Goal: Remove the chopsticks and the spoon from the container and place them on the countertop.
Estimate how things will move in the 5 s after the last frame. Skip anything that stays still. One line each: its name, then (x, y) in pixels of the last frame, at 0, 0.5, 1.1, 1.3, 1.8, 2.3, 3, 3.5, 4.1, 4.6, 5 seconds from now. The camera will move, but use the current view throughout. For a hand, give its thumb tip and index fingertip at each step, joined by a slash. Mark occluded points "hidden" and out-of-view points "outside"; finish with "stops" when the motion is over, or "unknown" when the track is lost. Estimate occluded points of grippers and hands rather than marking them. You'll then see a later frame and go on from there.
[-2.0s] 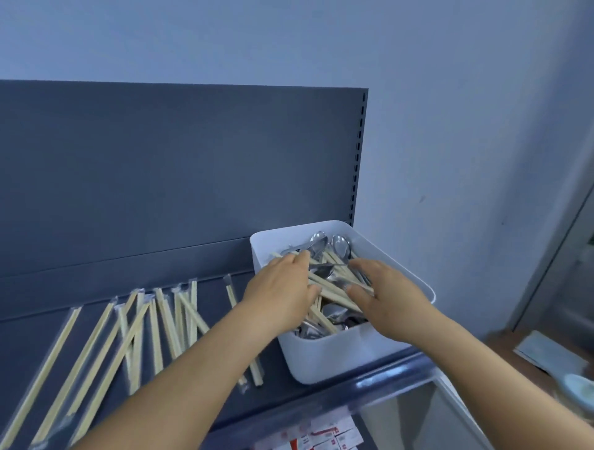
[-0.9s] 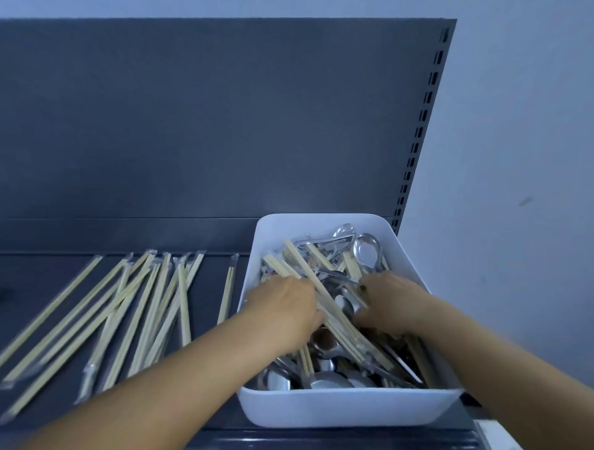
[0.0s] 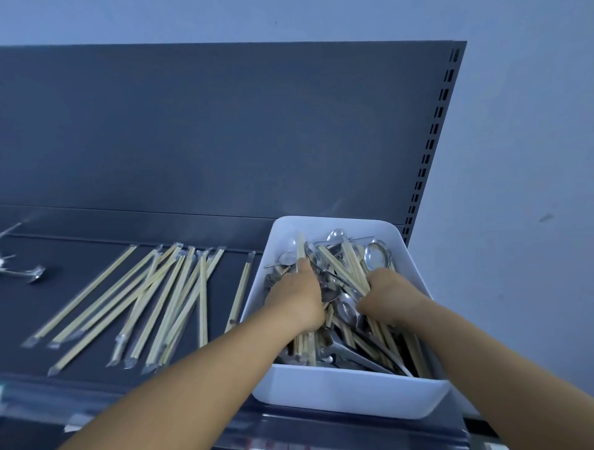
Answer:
bunch of wrapped chopsticks: (303, 297) (306, 280) (302, 293) (299, 287) (284, 245) (140, 221) (124, 297) hidden hidden hidden hidden
bunch of wrapped chopsticks: (368, 295) (373, 284) (360, 298) (371, 288) (376, 248) (239, 209) (173, 300) hidden hidden hidden hidden
bunch of metal spoons: hidden hidden hidden hidden hidden hidden hidden hidden (354, 312) (364, 321) (371, 313)
left hand: (308, 310)/(303, 268) (298, 288)/(299, 285) (301, 295)/(304, 297) (301, 290)/(303, 288) (294, 245)/(294, 238) (160, 214)/(155, 210) (138, 262)/(141, 241) (269, 267)/(272, 227) (317, 308)/(332, 277) (303, 293)/(319, 291) (294, 288)/(310, 290)
right hand: (358, 300)/(367, 299) (349, 274)/(359, 292) (344, 306)/(346, 306) (354, 285)/(361, 295) (357, 237)/(353, 249) (220, 200)/(216, 209) (196, 254)/(204, 238) (284, 257)/(290, 238) (351, 325)/(350, 308) (366, 324)/(371, 320) (372, 300)/(373, 303)

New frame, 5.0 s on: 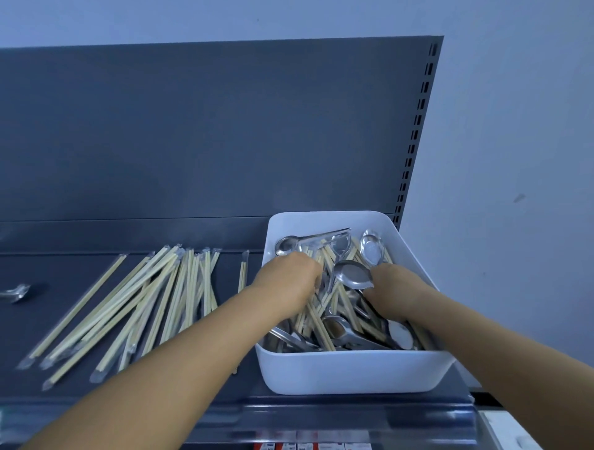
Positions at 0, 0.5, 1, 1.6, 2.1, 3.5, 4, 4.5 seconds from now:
bunch of metal spoons: (306, 286) (305, 283) (295, 273) (294, 268) (295, 269) (192, 225) outside outside
bunch of metal spoons: (373, 299) (364, 299) (362, 286) (361, 263) (355, 277) (282, 238) outside outside
left hand: (298, 282)/(314, 283) (320, 298)/(301, 276) (292, 276)/(296, 279) (283, 261)/(290, 267) (290, 261)/(293, 267) (173, 224)/(171, 238) outside outside
right hand: (373, 286)/(374, 289) (362, 296)/(373, 295) (362, 278)/(361, 282) (362, 247)/(363, 257) (358, 260)/(360, 268) (263, 213)/(267, 233) outside outside

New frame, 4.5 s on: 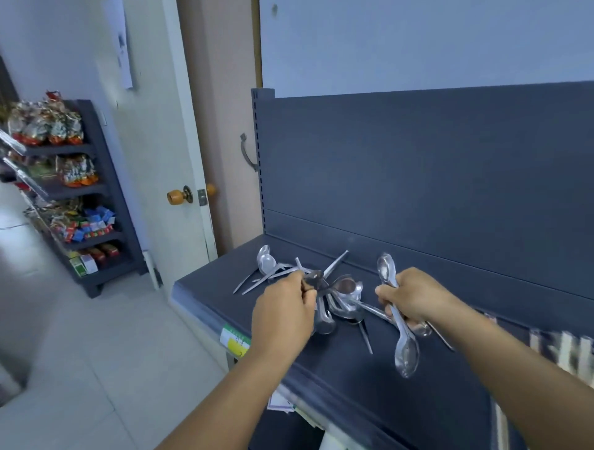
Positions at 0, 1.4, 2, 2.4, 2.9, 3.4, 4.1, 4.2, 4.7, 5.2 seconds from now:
left hand: (310, 282)/(309, 284) outside unknown
right hand: (383, 290)/(388, 309) outside unknown

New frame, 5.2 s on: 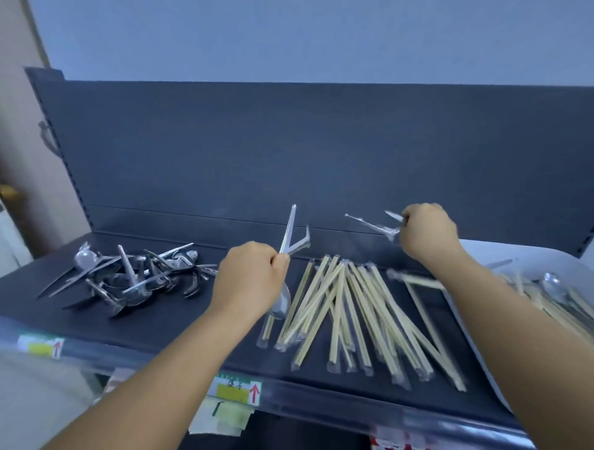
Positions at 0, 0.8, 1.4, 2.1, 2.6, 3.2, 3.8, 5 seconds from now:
bunch of metal spoons: (285, 258) (150, 242) (103, 259) hidden hidden hidden hidden hidden
bunch of metal spoons: (394, 229) (223, 228) (144, 254) hidden hidden hidden hidden hidden
bunch of wrapped chopsticks: hidden hidden hidden hidden hidden hidden (531, 319) (514, 314)
bunch of wrapped chopsticks: hidden hidden hidden hidden hidden hidden outside (591, 340)
left hand: (280, 248)/(264, 276) (146, 233)/(139, 256) (109, 247)/(97, 250) (199, 264)/(204, 232) (371, 310)/(367, 266) (543, 310)/(525, 289) (555, 331)/(519, 300) (523, 316)/(516, 317)
right hand: (413, 230)/(405, 229) (233, 220)/(219, 222) (141, 245)/(160, 229) (198, 265)/(224, 236) (362, 316)/(382, 282) (573, 319)/(580, 287) (578, 327)/(574, 330) (572, 318)/(586, 335)

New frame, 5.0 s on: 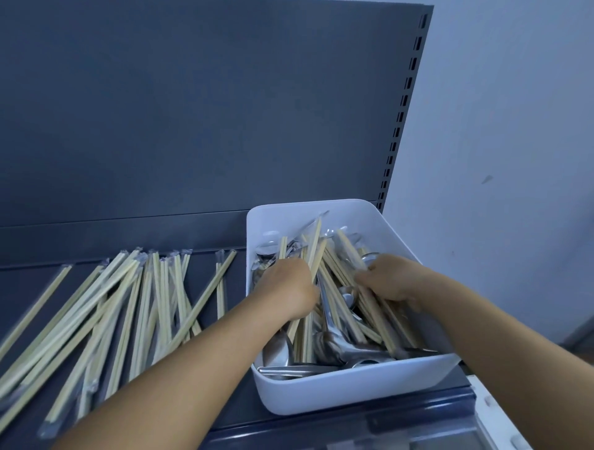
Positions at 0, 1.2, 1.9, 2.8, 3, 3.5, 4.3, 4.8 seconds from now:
bunch of wrapped chopsticks: (304, 283) (306, 268) (315, 257) (89, 268) (50, 294) (66, 348) hidden hidden
bunch of wrapped chopsticks: (368, 292) (376, 271) (405, 265) (195, 247) (174, 274) (161, 326) hidden hidden
left hand: (313, 283)/(299, 288) (313, 265)/(300, 274) (324, 238)/(308, 251) (120, 233)/(76, 255) (80, 271)/(48, 291) (109, 292)/(95, 249) (301, 284)/(291, 251) (313, 296)/(291, 268)
right hand: (354, 273)/(365, 289) (356, 268)/(360, 283) (385, 267)/(391, 283) (184, 248)/(172, 240) (165, 268)/(153, 261) (160, 280)/(172, 257) (353, 273)/(340, 257) (321, 291)/(342, 265)

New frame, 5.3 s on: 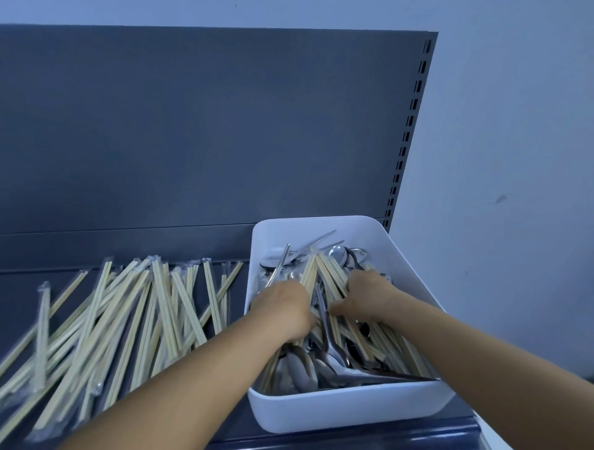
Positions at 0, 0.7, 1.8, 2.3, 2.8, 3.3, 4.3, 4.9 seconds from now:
bunch of wrapped chopsticks: (303, 302) (303, 296) (201, 219) (133, 318) hidden hidden hidden hidden
bunch of wrapped chopsticks: (357, 304) (372, 310) (296, 225) (212, 295) (211, 334) hidden hidden hidden
bunch of wrapped chopsticks: hidden hidden (328, 324) (328, 324) (328, 324) (328, 324) (313, 319) (313, 303)
metal spoon: (329, 341) (329, 341) (329, 341) (329, 341) (329, 341) (329, 341) (332, 346) (358, 331)
left hand: (313, 309)/(294, 299) (311, 307)/(299, 307) (229, 195)/(191, 205) (157, 283)/(138, 289) (212, 276)/(205, 235) (280, 306)/(291, 280) (283, 319)/(289, 287) (288, 295)/(297, 279)
right hand: (327, 304)/(352, 303) (350, 300)/(357, 300) (265, 196)/(266, 209) (208, 265)/(201, 268) (229, 264)/(230, 236) (333, 286)/(332, 251) (325, 327)/(347, 323) (349, 308)/(355, 308)

